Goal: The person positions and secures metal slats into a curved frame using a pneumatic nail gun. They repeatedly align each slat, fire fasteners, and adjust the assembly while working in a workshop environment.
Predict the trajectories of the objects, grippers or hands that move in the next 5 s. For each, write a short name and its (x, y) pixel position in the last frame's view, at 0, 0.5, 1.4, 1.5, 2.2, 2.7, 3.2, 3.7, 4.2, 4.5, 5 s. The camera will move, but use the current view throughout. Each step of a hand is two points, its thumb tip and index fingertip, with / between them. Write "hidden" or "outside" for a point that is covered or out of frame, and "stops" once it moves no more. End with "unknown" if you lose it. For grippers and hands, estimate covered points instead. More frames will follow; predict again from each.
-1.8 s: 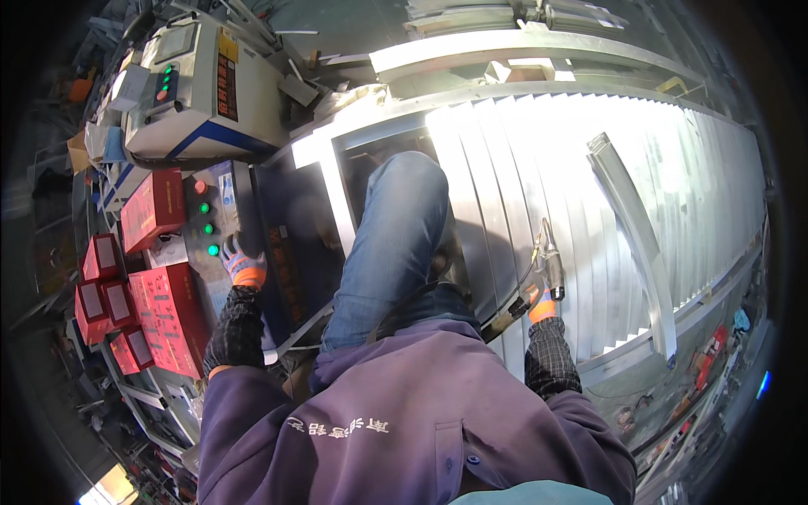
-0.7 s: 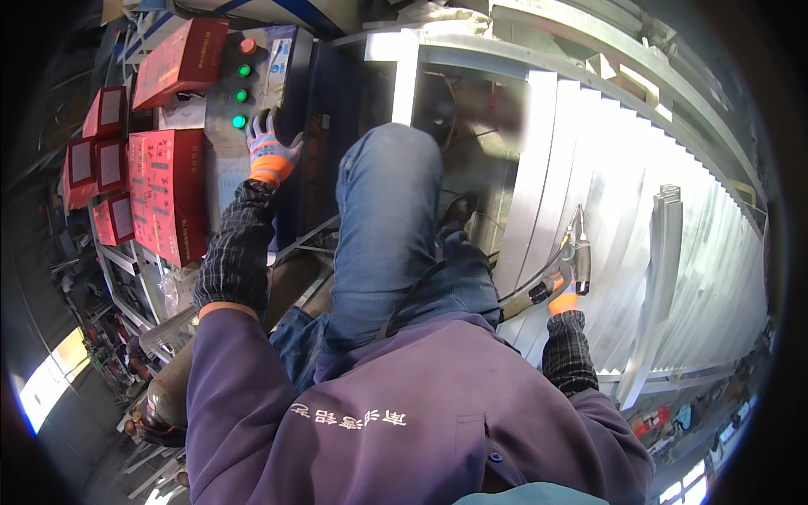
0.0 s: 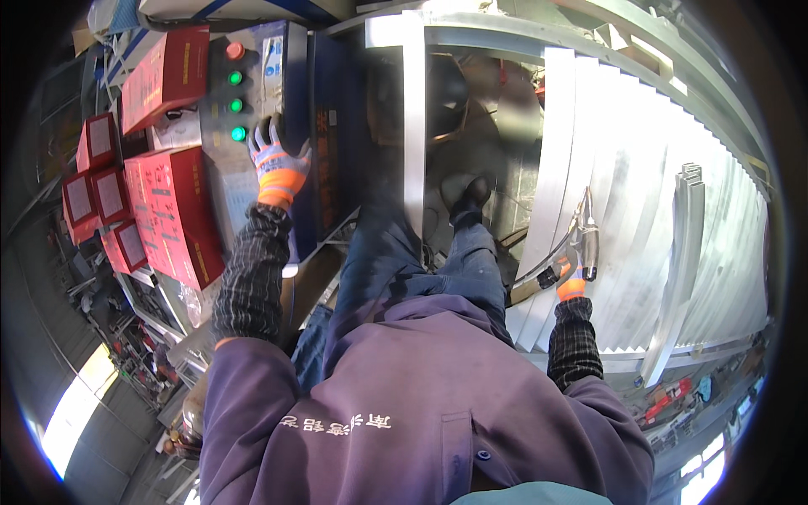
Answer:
handheld welding gun with cable: (588, 246) (587, 300) (600, 379) (600, 378) (546, 379) (567, 337) (518, 312) (509, 267) (469, 222) (442, 232) (436, 231)
left hand: (308, 140)/(276, 111) (343, 121)/(343, 100) (343, 157)/(346, 124) (341, 159)/(346, 126) (333, 180)/(336, 158) (324, 173)/(323, 156) (328, 204)/(327, 193) (324, 200)/(321, 199) (379, 183)/(383, 179) (466, 223)/(454, 230) (436, 242)/(438, 231)
right hand: (565, 256)/(560, 254) (566, 299)/(561, 305) (574, 376)/(573, 371) (574, 379)/(575, 373) (518, 383)/(538, 378) (534, 336)/(543, 324) (491, 322)/(504, 315) (486, 280)/(503, 268) (453, 245)/(469, 235) (426, 243)/(452, 231) (423, 318)/(434, 320)

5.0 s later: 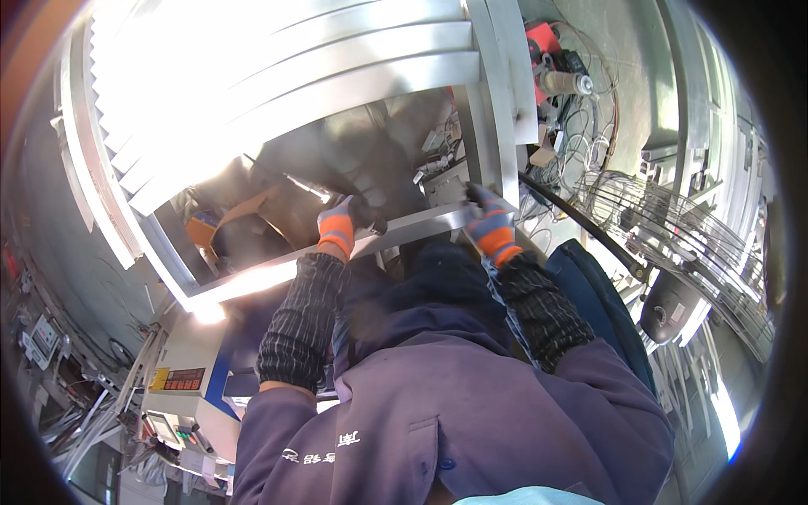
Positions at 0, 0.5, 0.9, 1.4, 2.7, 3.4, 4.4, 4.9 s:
handheld welding gun with cable: (356, 212) (378, 183) (384, 185) (399, 210) hidden (459, 268) (546, 117) (528, 100)
left hand: (367, 210)/(357, 207) (379, 175)/(377, 174) (390, 192)/(393, 193) (400, 205)/(406, 208) (283, 301)/(275, 285) (290, 268)/(290, 251) (295, 277)/(280, 259) (297, 270)/(292, 260)
right hand: (465, 206)/(469, 186) (463, 238)/(468, 231) (425, 224)/(441, 195) (413, 232)/(418, 208) (426, 235)/(429, 232) (453, 313)/(455, 310) (523, 161)/(517, 167) (520, 141)/(513, 149)

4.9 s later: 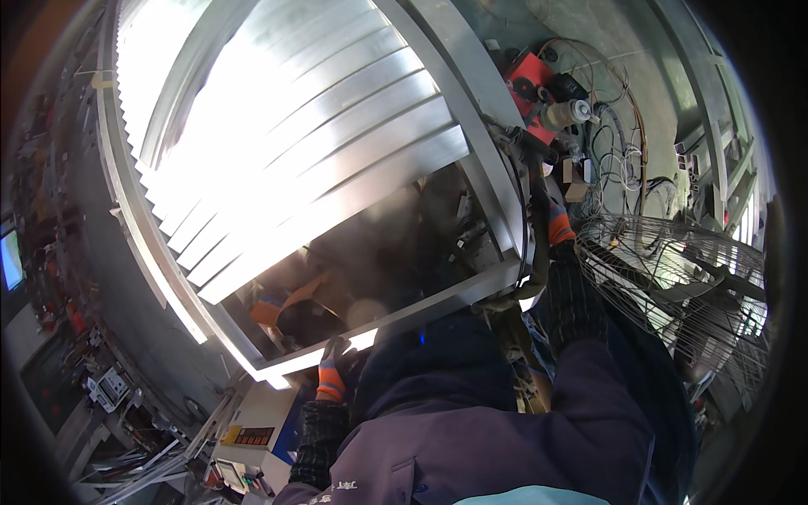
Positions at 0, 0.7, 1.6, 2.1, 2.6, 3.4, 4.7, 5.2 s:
long aluminum slat: (189, 66) (189, 66) (189, 66) (189, 66) (206, 52) (215, 140) (347, 249) (345, 251)
left hand: (347, 347)/(343, 339) (332, 342)/(337, 337) (354, 336)/(347, 322) (167, 183)/(173, 183) (167, 165)/(163, 150) (194, 302)/(191, 301) (268, 306)/(260, 318) (259, 306)/(257, 316)
right hand: (537, 192)/(532, 201) (548, 186)/(545, 185) (546, 217)/(566, 206) (475, 249)/(479, 229) (452, 283)/(460, 267) (212, 161)/(206, 162) (407, 221)/(406, 220) (406, 221)/(412, 220)

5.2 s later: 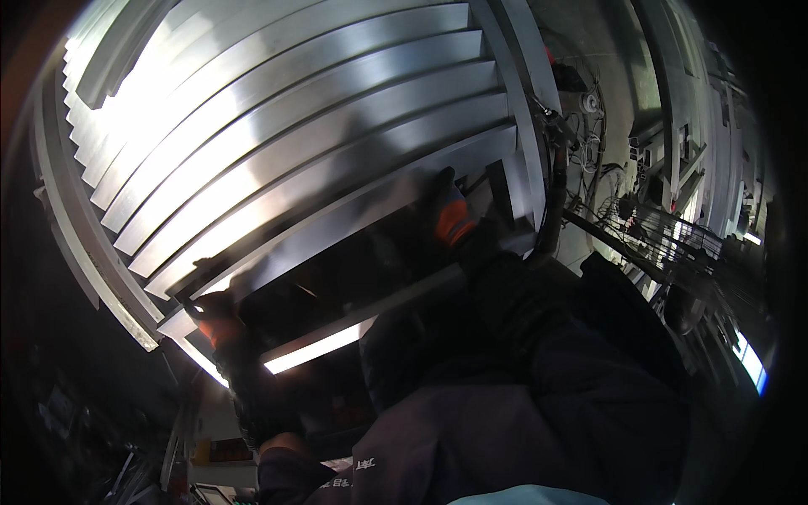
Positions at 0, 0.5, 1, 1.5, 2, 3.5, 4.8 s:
long aluminum slat: (347, 217) (306, 228) (319, 223) (319, 219) (308, 221) (311, 215) (333, 217)
left hand: (218, 294)/(216, 306) (200, 277)/(214, 275) (210, 267)/(216, 264) (212, 266)/(215, 262) (208, 290)/(206, 290) (208, 286)/(207, 288) (190, 309)/(185, 312)
right hand: (422, 184)/(419, 184) (452, 156)/(431, 165) (453, 136)/(439, 143) (448, 162)/(451, 137) (451, 165)/(462, 131) (468, 129)/(458, 135) (567, 157)/(567, 164)

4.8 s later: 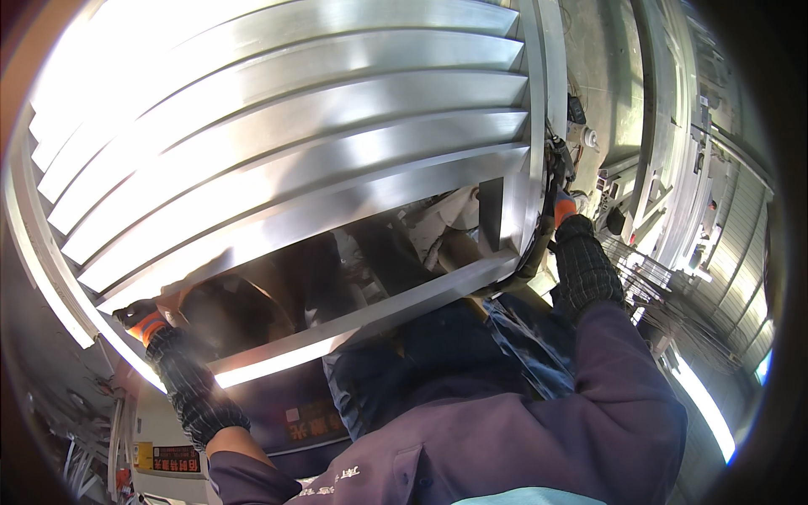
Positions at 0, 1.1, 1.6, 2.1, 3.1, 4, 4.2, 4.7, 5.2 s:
handheld welding gun with cable: (559, 160) (169, 331) (119, 321) (125, 311) (124, 318) (133, 313) (133, 316) (136, 317) (141, 317)
long aluminum slat: (316, 215) (272, 196) (290, 183) (300, 176) (315, 169) (315, 174) (315, 175) (324, 170) (307, 177)
left hand: (128, 303)/(123, 305) (134, 269)/(155, 260) (128, 295)/(145, 268) (141, 279)/(150, 263) (158, 258)/(154, 256) (157, 267)/(153, 256) (156, 270)/(150, 257) (164, 265)/(158, 256) (157, 274)/(151, 266)
right hand: (553, 183)/(550, 189) (221, 402)/(238, 392) (146, 355)/(149, 347) (154, 354)/(149, 329) (148, 347)/(164, 353) (157, 345)/(175, 351) (149, 346)/(177, 348) (161, 349)/(177, 359) (167, 352)/(180, 356)

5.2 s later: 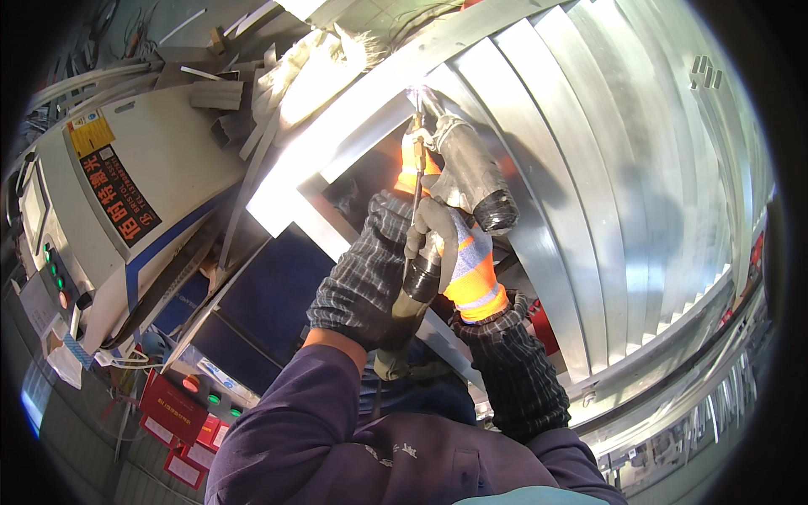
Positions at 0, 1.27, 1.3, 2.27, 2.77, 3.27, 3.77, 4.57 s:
handheld welding gun with cable: (468, 167) (522, 408) (517, 407) (468, 395) (475, 397) (488, 399) (492, 387) (496, 382)
long aluminum slat: (525, 246) (539, 294) stops
long aluminum slat: hidden (740, 183) (740, 183) (716, 101) (718, 105) (727, 159) (652, 210) (605, 245)
left hand: (418, 119)/(431, 113) (666, 162)/(674, 130) (675, 161)/(682, 125) (672, 9)/(688, 30) (675, 23)/(687, 22) (669, 60)/(687, 36) (501, 110)/(572, 82) (379, 212)/(456, 158)
right hand: (429, 211)/(420, 226) (514, 404)/(510, 401) (507, 402)/(504, 398) (462, 397)/(474, 401) (466, 399)/(479, 405) (481, 396)/(491, 399) (477, 397)/(486, 402) (478, 393)/(480, 393)

